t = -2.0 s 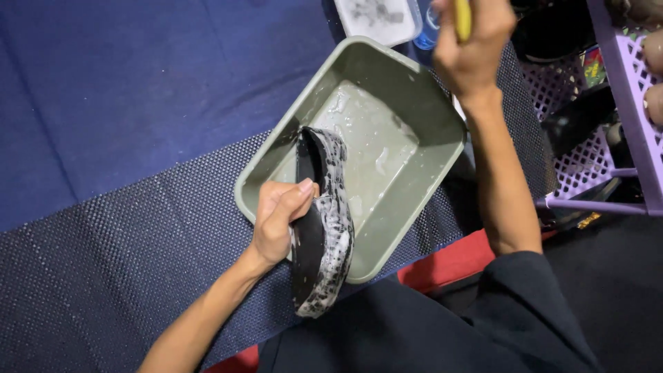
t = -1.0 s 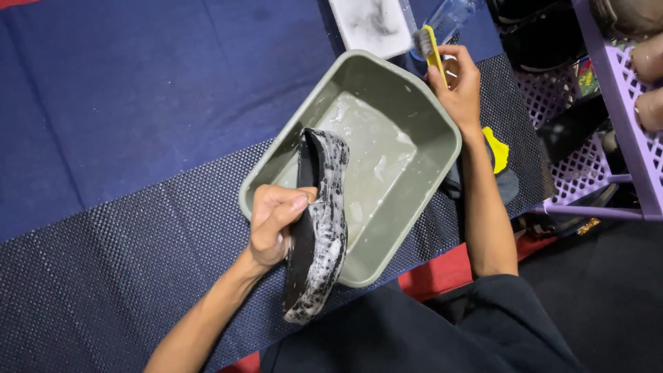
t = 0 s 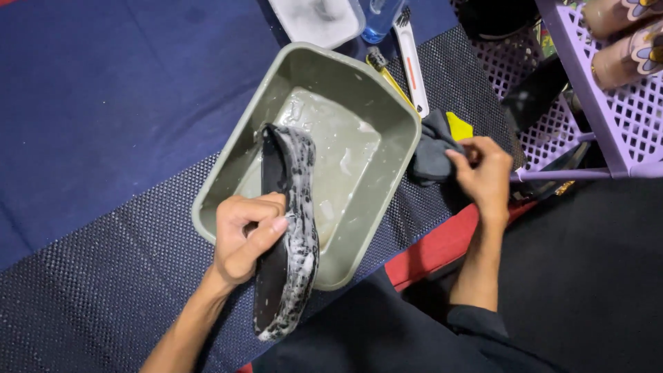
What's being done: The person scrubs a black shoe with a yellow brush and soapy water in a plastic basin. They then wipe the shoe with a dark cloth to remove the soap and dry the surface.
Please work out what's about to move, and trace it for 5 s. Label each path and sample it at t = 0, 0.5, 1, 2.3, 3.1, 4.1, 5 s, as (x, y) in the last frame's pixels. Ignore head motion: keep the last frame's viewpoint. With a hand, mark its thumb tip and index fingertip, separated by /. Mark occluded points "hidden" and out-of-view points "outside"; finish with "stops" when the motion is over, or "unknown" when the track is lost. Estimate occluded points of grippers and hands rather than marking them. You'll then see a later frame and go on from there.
black loafer shoe: (289, 230) (310, 229) (306, 251) stops
dark grey and yellow cloth: (437, 148) (476, 153) (387, 166) (438, 108) (486, 112) (492, 169) (473, 156)
left hand: (289, 221)/(258, 251) (361, 236)/(325, 246) (352, 102)/(417, 102) (334, 40)/outside (406, 119)/(397, 94) (410, 211)/(412, 153) (530, 219)/(513, 204)
right hand: (452, 153)/(463, 143) (533, 133)/(532, 134) (359, 236)/(348, 177) (433, 150)/(445, 115) (536, 128)/(540, 116) (555, 192)/(573, 135) (512, 186)/(503, 161)

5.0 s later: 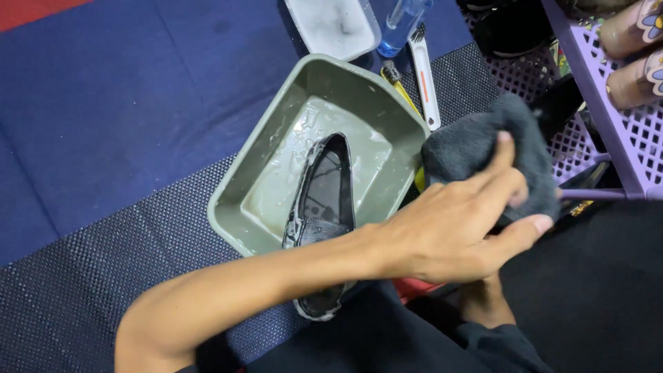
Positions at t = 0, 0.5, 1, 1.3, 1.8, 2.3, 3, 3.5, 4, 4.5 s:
black loafer shoe: (321, 220) (325, 207) (318, 225) (322, 186) (316, 248) (317, 198) (310, 205) (315, 206) (327, 236) (339, 216)
dark grey and yellow cloth: (487, 161) (523, 177) (472, 223) (341, 266) (390, 169) (350, 251) (352, 246) (354, 250) (420, 148) (420, 157)
left hand: (540, 219)/(525, 207) (385, 236)/(344, 243) (313, 198)/(318, 214) (315, 204)/(317, 225) (303, 221)/(310, 252) (310, 211)/(321, 238) (284, 235)/(338, 222) (291, 261)/(314, 244) (328, 253)/(310, 263) (349, 253)/(321, 255)
right hand: (526, 193)/(518, 169) (581, 177)/(551, 136) (464, 232)/(483, 209) (331, 296)/(325, 305) (395, 167)/(386, 158) (388, 297)/(332, 266) (341, 244)/(328, 234) (359, 267)/(333, 261) (422, 130)/(405, 105) (448, 139)/(412, 117)

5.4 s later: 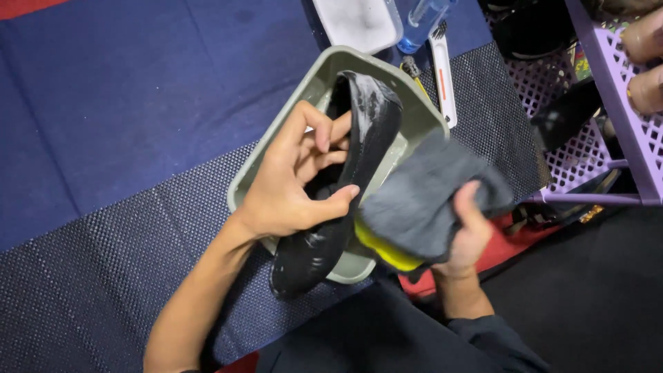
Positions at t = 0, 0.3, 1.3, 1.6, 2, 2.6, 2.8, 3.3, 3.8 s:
black loafer shoe: (347, 181) (359, 201) (415, 177) (380, 195) (352, 190) (304, 226) (294, 225) (291, 214) (282, 217)
dark grey and yellow cloth: (427, 202) (521, 175) (500, 196) (460, 219) (421, 212) (356, 256) (352, 249) (330, 253) (315, 247)
left hand: (355, 189)/(322, 155) (388, 180)/(364, 152) (372, 203)/(392, 183) (398, 247)/(365, 219) (360, 240)/(343, 204) (329, 336)/(299, 309) (319, 303)/(279, 293) (316, 292)/(273, 273) (302, 272)/(253, 253)
right hand: (469, 182)/(445, 154) (504, 164)/(547, 146) (509, 193)/(496, 154) (470, 232)/(449, 205) (431, 243)/(425, 227) (359, 295)/(347, 271) (346, 262)/(337, 238) (347, 267)/(314, 247) (333, 256)/(304, 232)

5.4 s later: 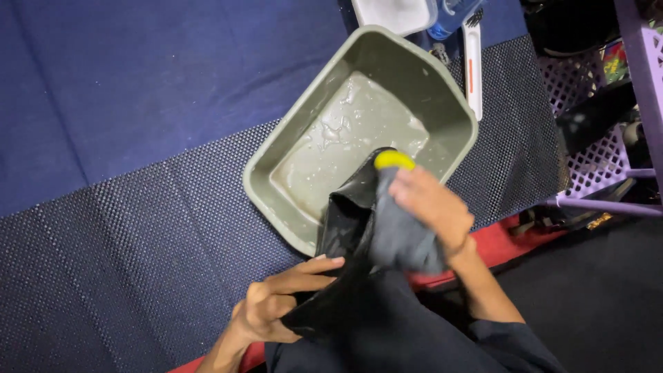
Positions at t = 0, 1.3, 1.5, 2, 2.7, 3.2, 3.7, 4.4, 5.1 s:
black loafer shoe: (347, 240) (366, 224) (364, 217) (381, 237) (378, 240) (383, 237) (383, 233) (386, 222) (388, 211)
dark grey and yellow cloth: (402, 218) (488, 165) (502, 185) (493, 157) (489, 199) (454, 182) (451, 188) (442, 198) (438, 205)
left hand: (311, 328)/(289, 315) (312, 317)/(344, 303) (312, 304)/(336, 299) (336, 329)/(348, 325) (341, 340)/(300, 317) (347, 333)/(311, 315) (331, 310)/(368, 297) (357, 306)/(371, 300) (374, 300)/(368, 318)
right hand: (414, 212)/(401, 193) (509, 153)/(476, 129) (471, 172)/(480, 170) (494, 154)/(495, 126) (467, 222)/(488, 216) (457, 218)/(457, 168) (457, 243)/(436, 182) (453, 241)/(435, 189) (458, 243)/(421, 193)

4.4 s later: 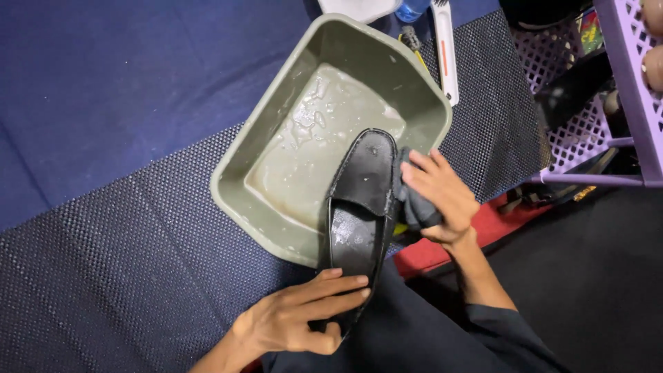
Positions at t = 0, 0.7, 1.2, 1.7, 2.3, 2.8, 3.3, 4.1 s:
dark grey and yellow cloth: (414, 194) (408, 203) (433, 140) (385, 157) (380, 190) (522, 162) (396, 168) (402, 175)
left hand: (335, 313)/(348, 306) (349, 308)/(343, 327) (355, 312)/(350, 330) (359, 315)/(354, 330) (370, 319)/(362, 330) (354, 313)/(347, 331) (359, 316)/(355, 330) (343, 314)/(341, 329)
right hand: (428, 238)/(408, 184) (429, 242)/(392, 191) (441, 157)/(432, 113) (398, 185)/(372, 144) (383, 257)/(336, 210) (565, 136)/(595, 119) (400, 240)/(361, 180) (416, 212)/(398, 154)

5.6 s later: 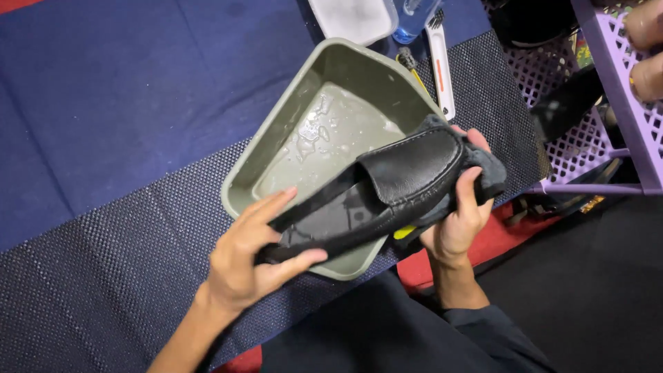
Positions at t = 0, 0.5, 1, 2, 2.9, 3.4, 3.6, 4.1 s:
black loafer shoe: (371, 197) (359, 181) (380, 195) (374, 189) (360, 196) (281, 217) (282, 225) (276, 217)
dark grey and yellow cloth: (466, 181) (467, 182) (450, 196) (459, 173) (422, 191) (340, 211) (337, 219) (330, 194)
left hand: (323, 259)/(281, 238) (349, 217)/(382, 157) (380, 226)/(407, 167) (376, 211)/(386, 173) (379, 223)/(373, 196) (309, 247)/(269, 229) (306, 246)/(269, 234) (296, 245)/(251, 249)
right hand: (474, 170)/(473, 136) (497, 176)/(499, 143) (441, 199)/(425, 194) (474, 171)/(466, 151) (426, 205)/(421, 172) (356, 249)/(339, 212) (330, 239)/(323, 214) (327, 208)/(321, 183)

